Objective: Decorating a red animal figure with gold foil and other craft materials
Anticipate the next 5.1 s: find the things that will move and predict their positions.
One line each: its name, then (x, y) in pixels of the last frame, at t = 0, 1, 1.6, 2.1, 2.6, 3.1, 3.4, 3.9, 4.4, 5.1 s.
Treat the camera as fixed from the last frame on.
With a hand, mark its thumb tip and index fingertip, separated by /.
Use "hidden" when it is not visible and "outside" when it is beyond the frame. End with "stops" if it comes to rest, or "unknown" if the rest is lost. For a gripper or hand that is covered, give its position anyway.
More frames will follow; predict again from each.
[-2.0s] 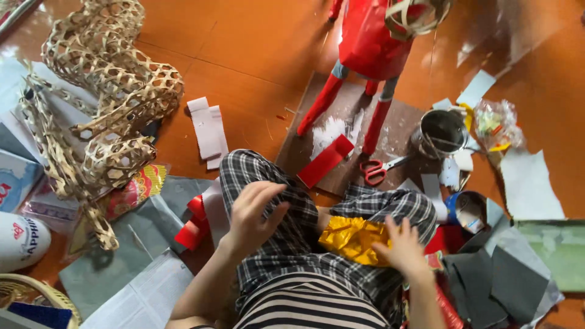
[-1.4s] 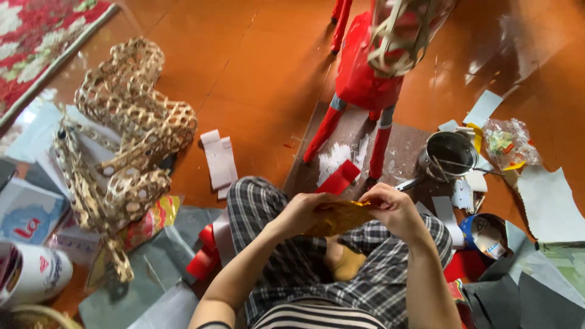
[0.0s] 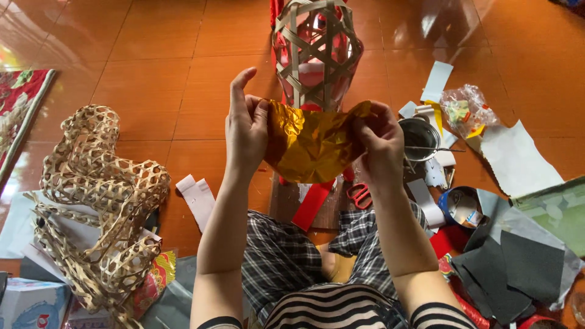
gold foil sheet: (313, 142) (292, 153) (305, 148) (309, 139) (303, 135) (279, 91) (253, 84) (242, 99) (252, 126) (287, 156)
red animal figure with woven bamboo head: (314, 64) (291, 76) (313, 73) (323, 62) (316, 62) (281, 77) (269, 74) (264, 84) (259, 101) (265, 104)
left hand: (264, 103)/(253, 72) (263, 109)/(246, 89) (286, 104)/(266, 80) (317, 114)/(279, 65) (309, 105)/(296, 85) (256, 60)/(266, 70) (216, 58)/(236, 62) (205, 86)/(225, 75) (213, 115)/(223, 105) (256, 151)/(244, 140)
right hand: (354, 123)/(361, 108) (311, 123)/(320, 106) (337, 130)/(347, 95) (339, 126)/(351, 88) (343, 120)/(351, 87) (317, 89)/(315, 58) (273, 107)/(277, 93) (265, 119)/(268, 123) (295, 151)/(302, 133) (302, 170)/(301, 162)

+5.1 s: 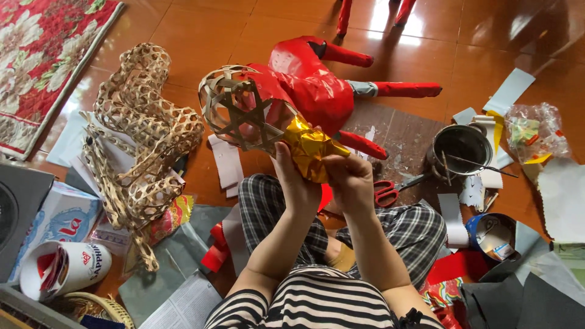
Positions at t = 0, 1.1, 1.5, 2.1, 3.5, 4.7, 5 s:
gold foil sheet: (313, 149) (323, 156) (332, 152) (314, 135) (330, 153) (322, 154) (321, 153)
red animal figure with woven bamboo head: (297, 91) (300, 101) (299, 99) (289, 87) (300, 104) (296, 104) (301, 107)
left hand: (281, 141)/(272, 126) (293, 158)/(275, 138) (306, 151)/(287, 133) (282, 137)/(275, 123) (298, 154)/(285, 139) (288, 153)/(276, 138) (287, 152)/(279, 138)
right hand: (327, 166)/(327, 157) (317, 176)/(324, 175) (334, 157)/(339, 172) (314, 189)/(314, 173) (330, 161)/(334, 155) (334, 163)/(357, 146) (335, 162)/(357, 146)

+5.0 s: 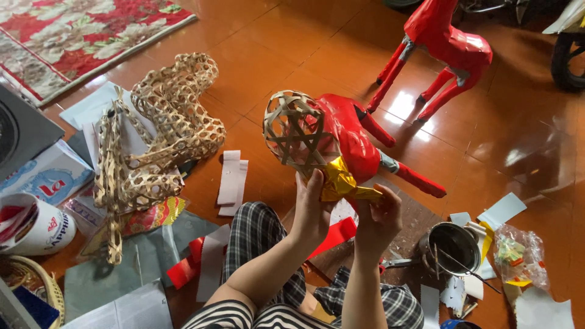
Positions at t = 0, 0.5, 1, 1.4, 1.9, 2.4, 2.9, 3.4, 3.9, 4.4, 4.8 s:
gold foil sheet: (343, 181) (309, 157) (309, 159) (316, 164) (319, 168) (323, 172) (328, 175) stops
red animal figure with woven bamboo head: (340, 135) (324, 130) (326, 128) (332, 135) (329, 138) (331, 137) (334, 135) (331, 132) stops
left hand: (317, 169)/(308, 155) (278, 147)/(291, 141) (281, 151)/(297, 147) (292, 156)/(306, 152) (302, 165)/(302, 153) (304, 168)/(301, 157) (308, 169)/(304, 155) stops
right hand: (352, 194)/(377, 186) (355, 195)/(358, 189) (330, 166)/(341, 152) (329, 174)/(339, 175) (329, 184)/(327, 177) (333, 184)/(342, 175) (333, 172)/(337, 154) (337, 178)/(344, 157) (335, 178)/(349, 160) (336, 181)/(349, 162) (343, 184)/(351, 164)

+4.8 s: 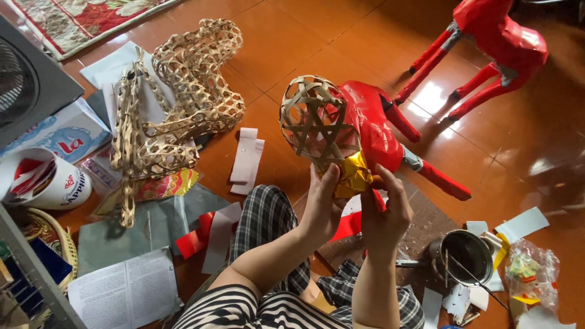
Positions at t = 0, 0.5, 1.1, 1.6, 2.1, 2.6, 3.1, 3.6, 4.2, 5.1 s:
gold foil sheet: (353, 175) (358, 175) (358, 174) (354, 174) (352, 173) (353, 177) (356, 178) (349, 171) (354, 177) (353, 142)
red animal figure with woven bamboo head: (362, 124) (370, 121) (370, 120) (364, 118) (363, 120) (366, 127) (371, 129) (361, 124) (363, 126) (370, 116)
left hand: (334, 163)/(328, 148) (338, 165)/(334, 148) (340, 166)/(329, 145) (336, 165)/(329, 147) (333, 162)/(326, 145) (333, 169)/(330, 151) (338, 171)/(335, 153) (331, 164)/(326, 150) (337, 168)/(330, 151) (336, 128)/(333, 120)
right hand: (365, 185)/(378, 166) (368, 182)/(389, 164) (371, 181)/(394, 165) (366, 181)/(386, 164) (369, 185)/(386, 163) (367, 178)/(386, 158) (363, 178)/(381, 157) (359, 181)/(382, 160) (353, 176)/(374, 153) (362, 184)/(382, 165)

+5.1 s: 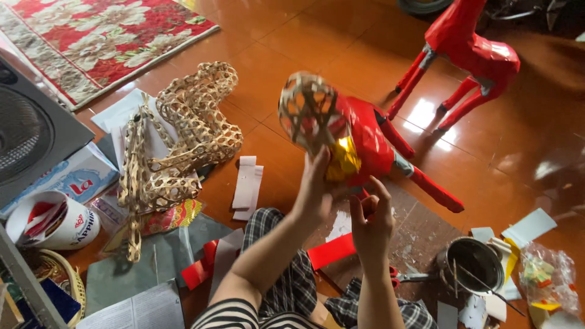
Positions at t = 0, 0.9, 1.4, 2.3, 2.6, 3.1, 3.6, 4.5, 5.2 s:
gold foil sheet: (343, 158) (423, 129) (407, 163) (399, 172) (404, 171) (403, 172) (408, 176) (421, 182) (418, 175)
red animal figure with woven bamboo head: (356, 133) (411, 113) (414, 115) (404, 126) (407, 124) (403, 126) (406, 133) stops
left hand: (325, 146)/(322, 138) (429, 116)/(424, 112) (418, 151)/(407, 129) (386, 137)/(412, 136) (400, 166)/(406, 159) (406, 181)/(403, 173) (406, 183)/(412, 176) (414, 184)/(425, 180) (409, 188)/(419, 167)
right hand: (354, 198)/(372, 178) (400, 201)/(401, 193) (467, 209)/(522, 176) (474, 78)/(462, 102) (484, 80)/(472, 102) (478, 81)/(465, 103) (482, 79)/(469, 105) (494, 79)/(486, 76) (510, 88)/(496, 104)

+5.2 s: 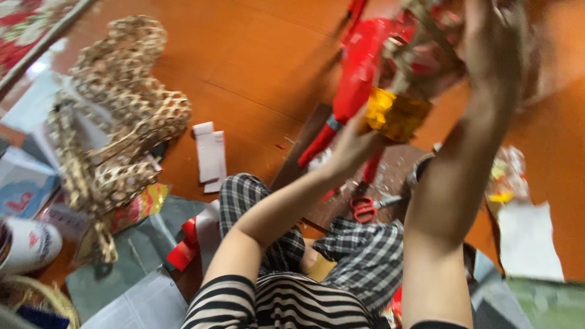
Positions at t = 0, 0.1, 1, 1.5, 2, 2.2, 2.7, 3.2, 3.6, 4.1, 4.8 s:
gold foil sheet: (398, 114) (390, 118) (386, 113) (378, 93) (366, 63) hidden hidden hidden hidden hidden hidden
red animal figure with woven bamboo head: (379, 66) (377, 69) (377, 57) (368, 53) (346, 71) (343, 91) stops
left hand: (391, 131)/(397, 106) (375, 138)/(381, 113) (351, 76)/(375, 60) (339, 67)/(370, 64) (335, 74)/(353, 77) (344, 127)/(347, 129) (382, 242)/(395, 238) (390, 250)/(410, 241) (391, 250)/(411, 242) (391, 249)/(412, 241) (404, 310)/(384, 315)
right hand: outside/(469, 9) (502, 7)/(477, 38) (472, 116)/(498, 64) (448, 135)/(438, 110) (374, 205)/(369, 198) (377, 207)/(377, 203) (388, 241)/(406, 236) (409, 272)/(428, 270) (432, 284)/(448, 283) outside outside

